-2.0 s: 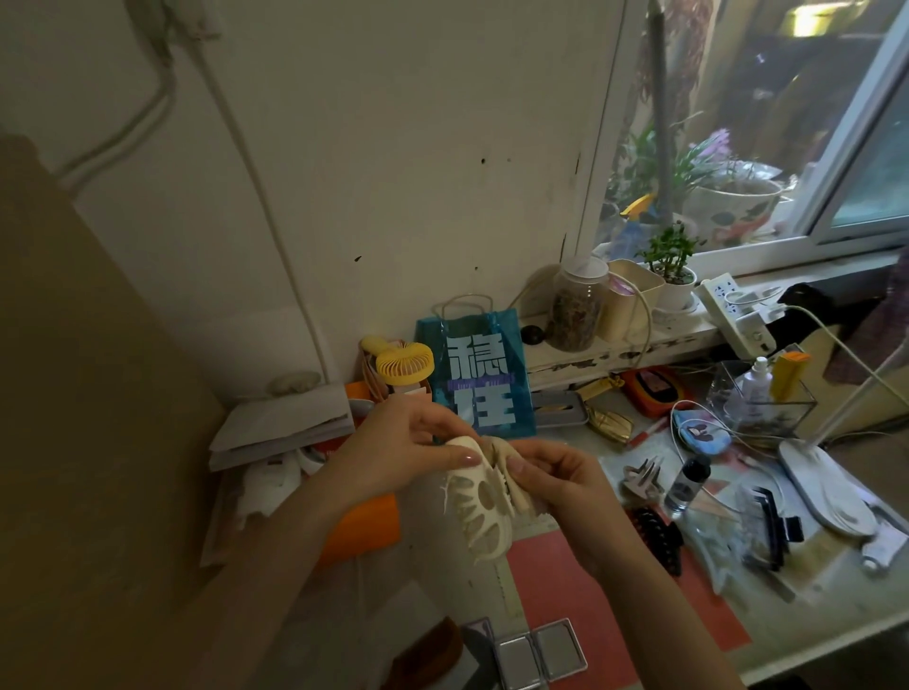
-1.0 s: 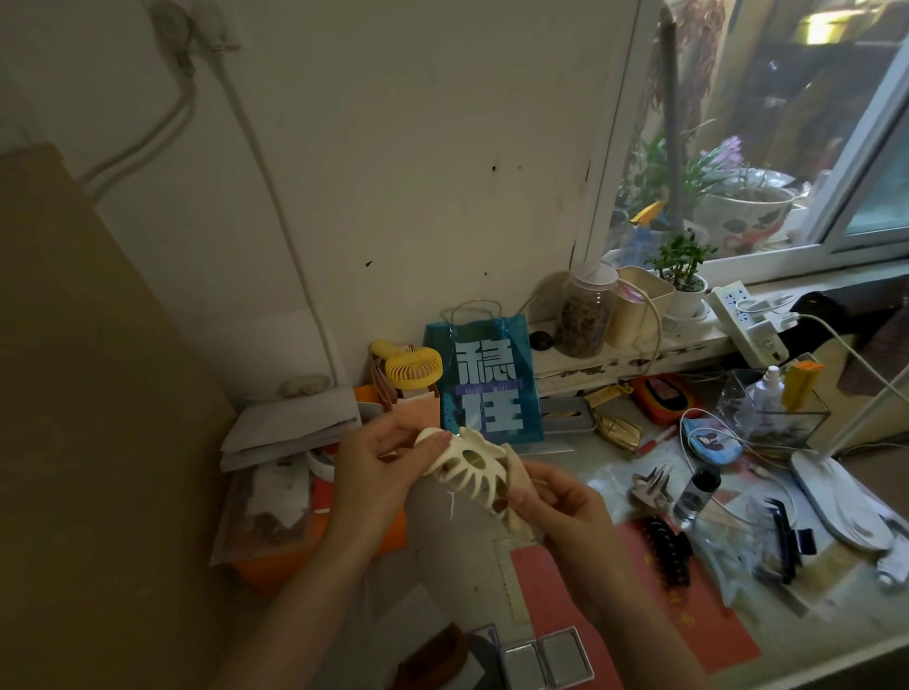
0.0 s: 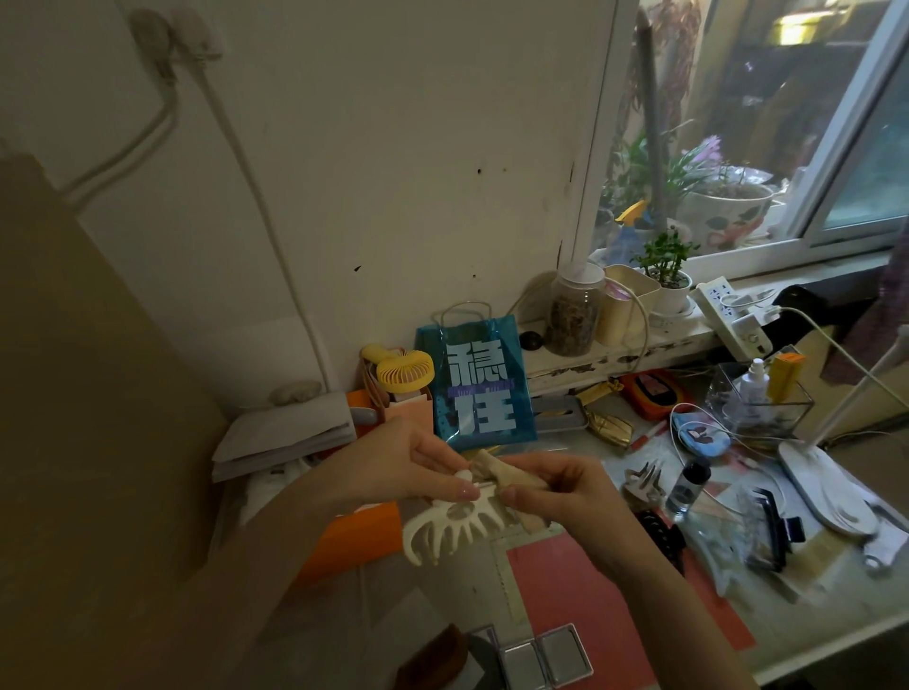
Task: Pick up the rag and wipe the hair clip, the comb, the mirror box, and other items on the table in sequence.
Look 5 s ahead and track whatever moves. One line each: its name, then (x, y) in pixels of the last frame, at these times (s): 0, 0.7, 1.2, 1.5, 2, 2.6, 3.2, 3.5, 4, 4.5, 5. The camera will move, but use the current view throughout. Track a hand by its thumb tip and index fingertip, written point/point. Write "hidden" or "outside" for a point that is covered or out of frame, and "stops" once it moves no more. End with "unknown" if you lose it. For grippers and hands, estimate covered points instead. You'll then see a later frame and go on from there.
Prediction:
cream claw hair clip: (452, 518) (469, 485) (483, 481) (485, 481) (494, 509) (487, 483) (498, 486) (516, 491) (502, 485) (561, 506) (618, 508)
small beige rag: (511, 487) (521, 466) (509, 469) (509, 466) (551, 465) (506, 524) (546, 517) (568, 513) (534, 546) (616, 550) (717, 491)
left hand: (479, 484)/(484, 471) (459, 449)/(465, 444) (476, 470)/(465, 453) (477, 477)/(463, 462) (482, 486)/(478, 474) (476, 486)/(465, 473) (485, 487)/(481, 476) (491, 487)/(491, 472) (489, 487)/(481, 472) (554, 515)/(539, 497) (617, 510)/(599, 497)
right hand: (507, 495)/(490, 467) (530, 457)/(504, 448) (507, 476)/(494, 446) (496, 484)/(496, 451) (548, 476)/(538, 459) (498, 520)/(496, 480) (546, 523)/(536, 500) (577, 515)/(555, 497) (535, 540)/(527, 507) (616, 543)/(606, 531) (716, 488)/(707, 478)

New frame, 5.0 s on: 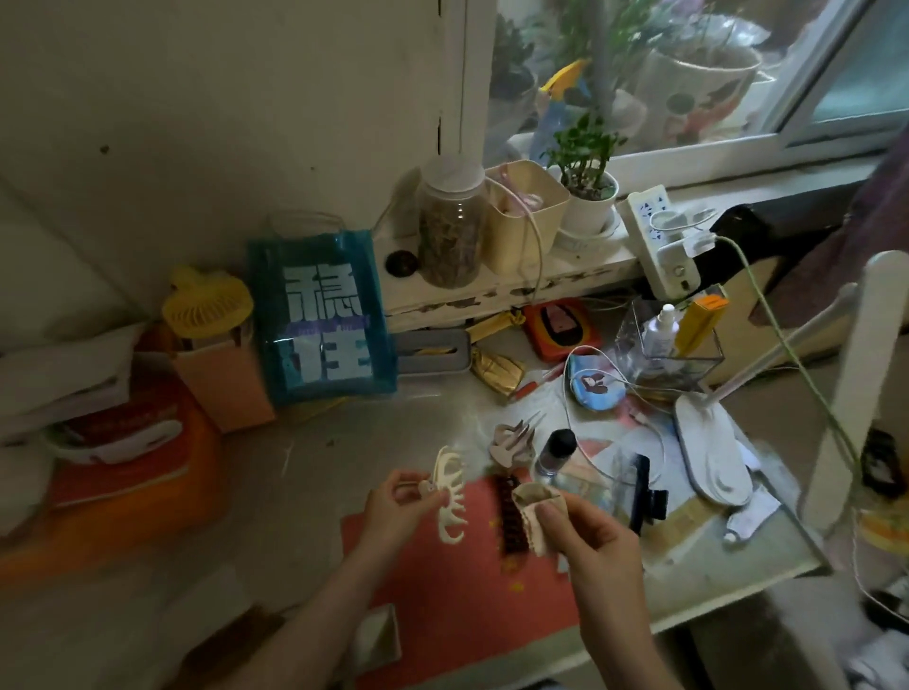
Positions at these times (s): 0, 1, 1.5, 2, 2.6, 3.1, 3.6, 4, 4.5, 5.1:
cream claw hair clip: (449, 495) (480, 508) stops
small beige rag: (537, 512) (545, 480) (437, 549) outside outside (123, 648) (80, 631) (52, 621) (71, 609) (59, 548)
translucent triangular hair clip: hidden outside outside outside outside (80, 617) (16, 581) outside outside outside
left hand: (446, 499)/(428, 482) (456, 504)/(443, 490) (281, 621)/(247, 603) outside/(106, 676) outside/(109, 650) (83, 617)/(88, 567) (45, 580)/(21, 547) (4, 579)/(19, 524) outside outside
right hand: (537, 507)/(529, 494) (543, 477)/(534, 466) (435, 542)/(423, 536) (216, 683)/(197, 678) outside (132, 638)/(130, 614) (37, 669)/(77, 578) outside/(47, 582) (14, 658)/(71, 569) outside/(49, 505)

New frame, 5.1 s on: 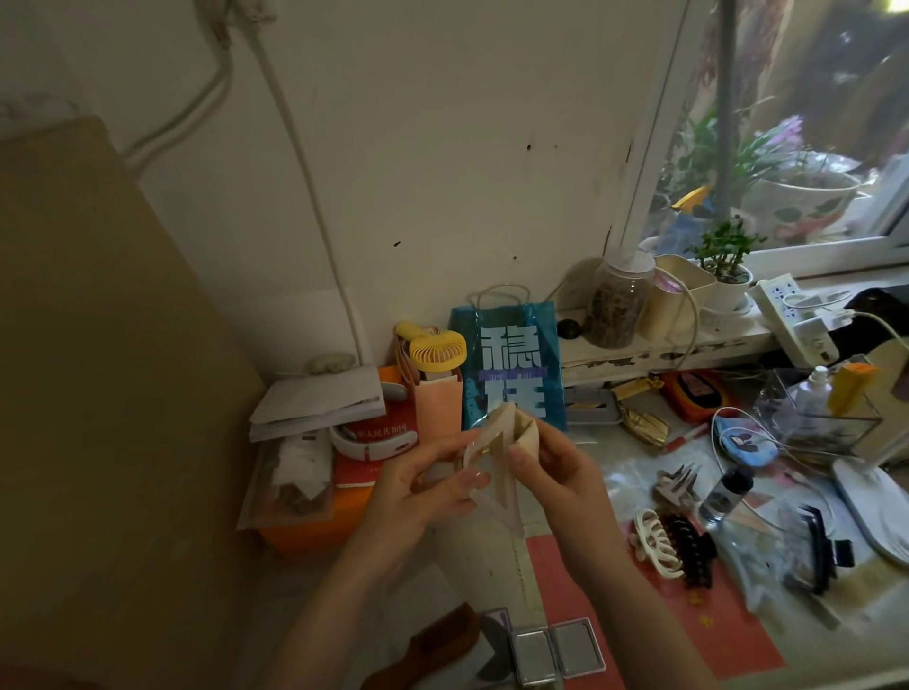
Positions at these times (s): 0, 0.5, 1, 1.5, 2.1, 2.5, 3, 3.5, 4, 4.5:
small beige rag: (523, 438) (504, 448) (497, 478) (512, 474) (527, 473) (538, 477) (528, 489) (569, 535) (664, 543) (732, 473)
translucent triangular hair clip: (493, 458) (487, 454) (469, 427) (476, 433) (477, 467) (481, 457) (491, 479) (510, 515) (575, 510) (622, 478)
left hand: (481, 475)/(487, 432) (476, 478)/(483, 436) (455, 445)/(457, 408) (473, 442)/(453, 390) (465, 433)/(466, 422) (450, 459)/(443, 450) (470, 505)/(475, 475) (477, 535)/(482, 507) (558, 515)/(554, 496) (617, 484)/(608, 474)
right hand: (506, 450)/(500, 420) (508, 446)/(494, 423) (492, 487)/(492, 438) (503, 481)/(491, 441) (529, 475)/(506, 452) (543, 472)/(523, 450) (523, 482)/(517, 454) (564, 524)/(559, 508) (657, 536)/(647, 524) (727, 472)/(717, 466)

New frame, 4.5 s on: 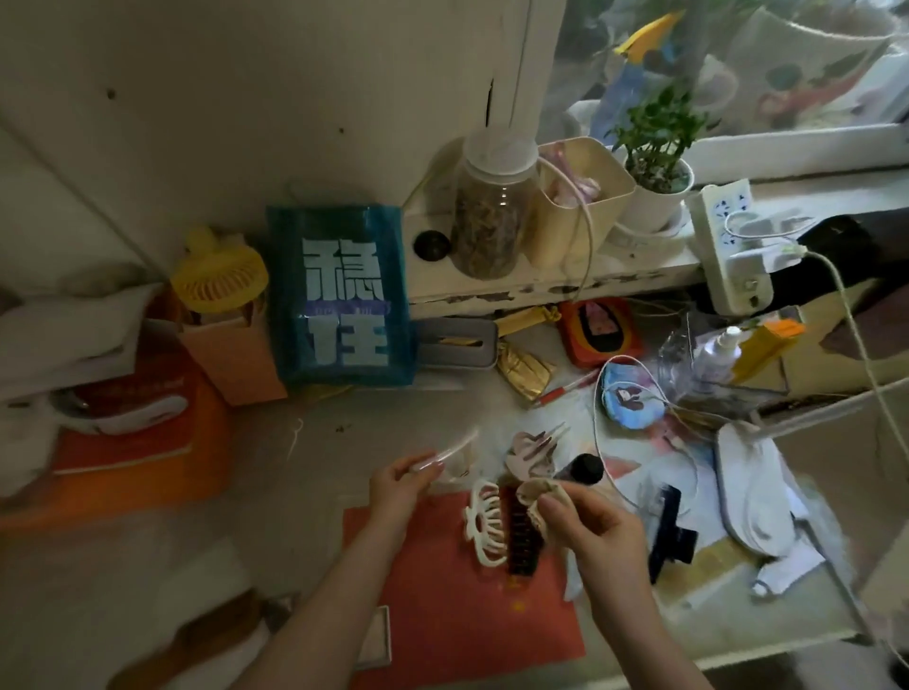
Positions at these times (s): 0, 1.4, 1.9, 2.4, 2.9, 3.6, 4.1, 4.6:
small beige rag: (545, 505) (454, 563) (282, 676) outside outside (81, 654) outside (74, 636)
brown wooden comb: (190, 642) (190, 642) (190, 642) (144, 663) (84, 675) outside outside outside
left hand: (442, 468)/(436, 452) (319, 581)/(288, 548) (184, 671)/(166, 612) outside/(147, 650) (115, 676)/(108, 651) outside outside outside
right hand: (541, 502)/(530, 493) (445, 557)/(436, 549) (278, 667)/(269, 658) outside outside (91, 633)/(70, 609) outside/(15, 616) (42, 617)/(67, 591)

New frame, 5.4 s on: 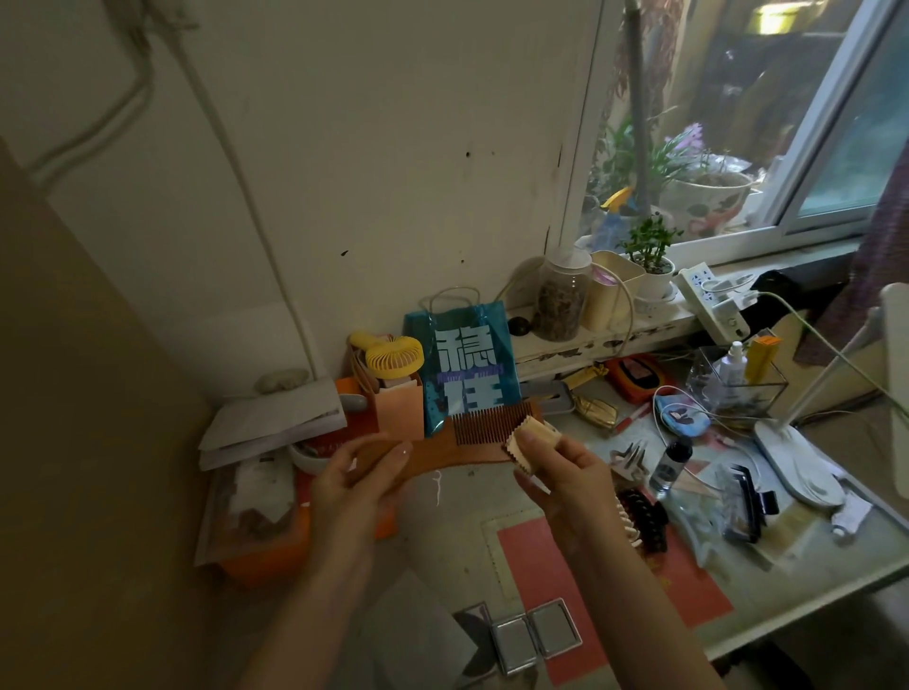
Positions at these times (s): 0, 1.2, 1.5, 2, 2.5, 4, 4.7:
small beige rag: (531, 444) (506, 480) (520, 460) (526, 458) (559, 461) (659, 465) (636, 459)
brown wooden comb: (447, 445) (472, 418) (484, 443) (502, 493) (511, 531) (587, 415) (593, 414)
left hand: (407, 450)/(396, 435) (476, 465)/(466, 418) (476, 477)/(480, 440) (486, 510)/(500, 466) (492, 544)/(514, 504) (548, 469)/(538, 463) (554, 480)/(544, 468)
right hand: (519, 438)/(518, 431) (496, 478)/(487, 466) (510, 460)/(499, 446) (515, 450)/(507, 449) (551, 453)/(546, 447) (648, 469)/(645, 460) (627, 460)/(622, 455)

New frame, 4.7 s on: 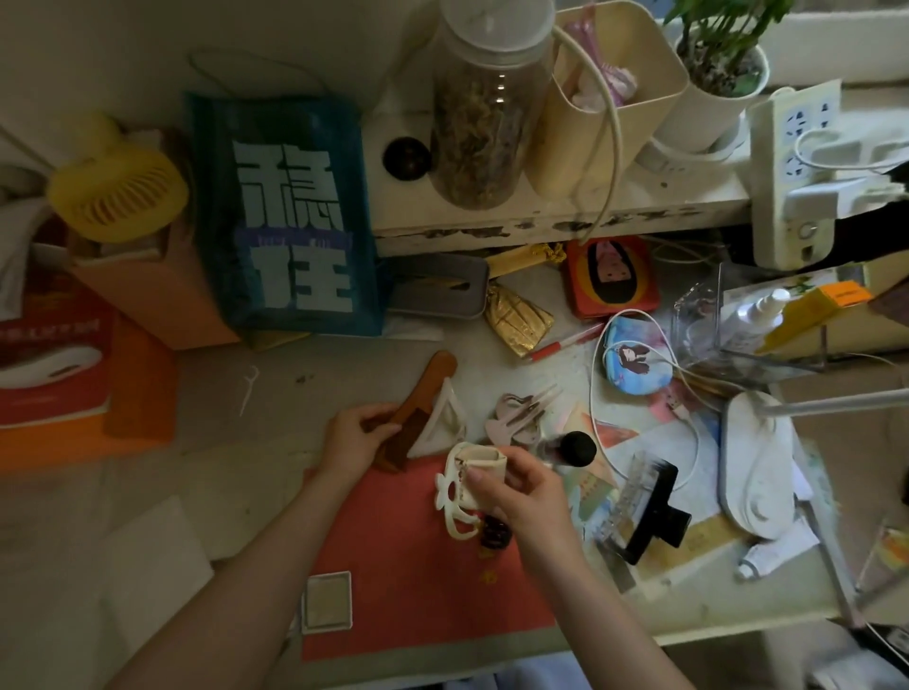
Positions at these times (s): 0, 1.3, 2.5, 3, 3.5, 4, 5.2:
small beige rag: (483, 474) outside outside outside outside hidden outside
brown wooden comb: (415, 411) (185, 586) (185, 586) hidden hidden hidden hidden
silver folding mirror box: (321, 603) (300, 598) outside outside outside outside outside
left hand: (398, 426)/(396, 402) (254, 646)/(254, 575) outside unknown
right hand: (466, 474)/(469, 458) outside/(322, 664) outside/(36, 667) outside outside unknown

